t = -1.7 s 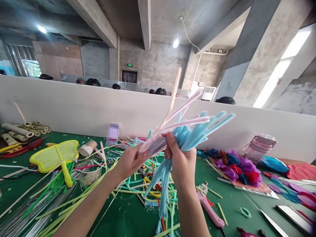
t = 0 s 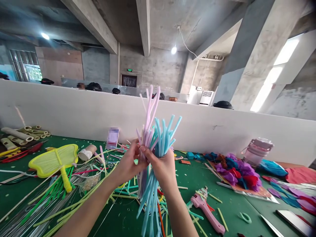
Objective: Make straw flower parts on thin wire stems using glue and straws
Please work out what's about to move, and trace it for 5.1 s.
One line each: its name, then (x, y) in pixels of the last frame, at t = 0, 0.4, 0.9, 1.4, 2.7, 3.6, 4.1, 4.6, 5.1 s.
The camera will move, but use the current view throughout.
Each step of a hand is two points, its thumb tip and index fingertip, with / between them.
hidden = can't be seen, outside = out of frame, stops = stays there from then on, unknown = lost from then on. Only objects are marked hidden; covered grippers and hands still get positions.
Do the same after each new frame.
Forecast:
bundle of light blue pipe cleaners: (158, 161) (163, 159) (163, 160) (163, 161) (191, 155) (254, 167) (222, 157) (174, 159) (187, 157)
bundle of pale pink pipe cleaners: (146, 145) hidden hidden hidden (169, 160) (157, 151) stops
left hand: (150, 159)/(149, 146) (140, 143)/(142, 153) (136, 145)/(141, 147) (139, 146)/(144, 153) (145, 159)/(143, 151) (150, 156)/(148, 150) (144, 147)/(142, 148) (160, 135)/(159, 136) (133, 139)/(131, 139)
right hand: (142, 147)/(145, 146) (149, 143)/(151, 144) (147, 144)/(150, 149) (148, 146)/(147, 146) (176, 139)/(172, 143) (250, 142)/(245, 146) (217, 137)/(212, 140) (168, 139)/(159, 140) (181, 136)/(185, 149)

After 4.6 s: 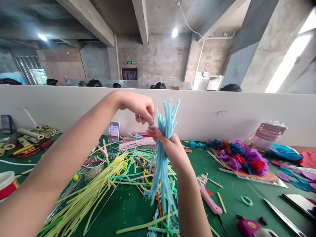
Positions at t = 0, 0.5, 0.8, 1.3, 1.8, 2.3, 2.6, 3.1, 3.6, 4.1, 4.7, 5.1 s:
bundle of light blue pipe cleaners: (163, 146) (177, 143) (172, 143) (172, 143) (166, 145) (163, 149) (161, 153) (166, 153) (154, 142) (162, 145) stops
left hand: (150, 124)/(149, 125) (131, 131)/(129, 131) (125, 144)/(125, 141) (121, 131)/(122, 127) (138, 110)/(140, 110) (162, 125)/(157, 122) (167, 161)/(162, 159) (154, 165)/(153, 168) (133, 149)/(138, 143) (136, 152)/(135, 162) (142, 153)/(141, 154) (136, 151)/(138, 154)
right hand: (156, 127)/(149, 129) (170, 122)/(176, 136) (164, 124)/(171, 137) (165, 124)/(170, 138) (163, 124)/(159, 126) (170, 120)/(163, 121) (170, 119)/(167, 128) (183, 122)/(189, 136) (163, 126)/(167, 129) (182, 122)/(184, 130) (173, 122)/(173, 131) (175, 119)/(173, 129)

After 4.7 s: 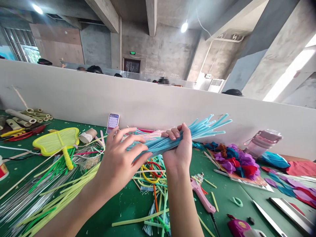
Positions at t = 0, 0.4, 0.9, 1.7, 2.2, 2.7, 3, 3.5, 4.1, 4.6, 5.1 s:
bundle of light blue pipe cleaners: (170, 142) (172, 141) (174, 143) (204, 143) (255, 156) (249, 158) (238, 154) (239, 157) (251, 164) (252, 162) (256, 161)
bundle of pale pink pipe cleaners: (148, 136) (148, 136) (148, 136) (148, 136) (148, 136) (156, 136) (156, 142) (150, 143) (149, 148) (146, 146) (143, 146)
left hand: (148, 149)/(147, 150) (142, 146)/(144, 150) (144, 147)/(148, 147) (135, 130)/(135, 124) (146, 131)/(146, 127) (148, 142)/(149, 137) (146, 151)/(148, 143) (151, 141)/(150, 137) (148, 148)/(148, 144) (147, 142)/(145, 138) (151, 143)/(152, 139)
right hand: (184, 120)/(182, 129) (188, 117)/(183, 127) (186, 119)/(186, 128) (211, 121)/(210, 130) (260, 138)/(273, 146) (268, 141)/(275, 149) (255, 137)/(260, 144) (267, 141)/(275, 150) (291, 157)/(299, 168) (291, 158)/(293, 164) (282, 152)/(288, 158)

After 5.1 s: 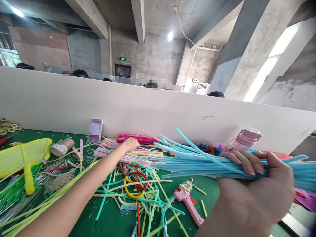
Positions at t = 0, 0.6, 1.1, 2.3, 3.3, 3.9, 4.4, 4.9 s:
bundle of light blue pipe cleaners: (239, 166) (245, 164) (195, 144) (243, 161) (185, 146) (186, 153) (186, 151) (149, 148)
bundle of red and multicolored pipe cleaners: (138, 139) (138, 139) (138, 139) (138, 139) (138, 139) (140, 141) (131, 121) (114, 123)
single light blue pipe cleaner: hidden (147, 116) (201, 132) hidden hidden hidden hidden hidden
left hand: (139, 149)/(140, 145) (145, 119)/(144, 118) (189, 136)/(190, 134) (157, 148)/(157, 144) (168, 116)/(168, 120) (148, 139)/(147, 135) (134, 122)/(133, 116) (128, 140)/(129, 128)
right hand: (264, 154)/(271, 162) (256, 147)/(259, 157) (192, 124)/(183, 124) (241, 134)/(239, 145) (177, 128)/(178, 135) (187, 125)/(181, 132) (179, 122)/(177, 125) (122, 129)/(128, 127)

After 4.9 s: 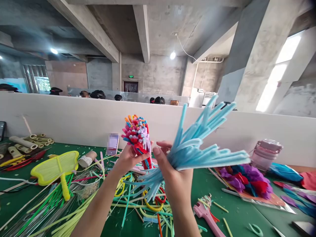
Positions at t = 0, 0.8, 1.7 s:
bundle of light blue pipe cleaners: (175, 160) (165, 161) (192, 159)
bundle of red and multicolored pipe cleaners: (139, 140) (124, 168) (124, 170)
left hand: (152, 154)/(150, 143) (138, 166)/(134, 154) (136, 170)/(134, 155)
right hand: (156, 147)/(157, 145) (161, 142)/(161, 147) (183, 142)/(182, 144)

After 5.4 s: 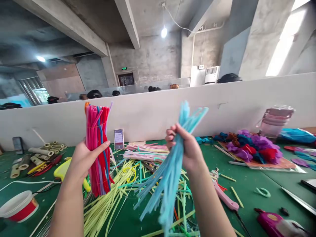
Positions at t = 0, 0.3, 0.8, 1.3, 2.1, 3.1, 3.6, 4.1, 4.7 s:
bundle of light blue pipe cleaners: (175, 155) (154, 164) (150, 162) (116, 200) (114, 197) (113, 196) (112, 197) (104, 198) (104, 200)
bundle of red and multicolored pipe cleaners: (99, 149) (120, 146) (148, 143) stops
pair of light blue pipe cleaners: hidden hidden hidden hidden hidden (119, 198) (120, 201) (118, 204) (117, 204)
right hand: (177, 124)/(175, 129) (144, 136)/(142, 143) (152, 133)/(156, 147) (133, 150)/(139, 163) (119, 185)/(120, 186) (116, 199)/(120, 197) (117, 200)/(119, 195) (113, 205)/(114, 198) (113, 203)/(111, 199)

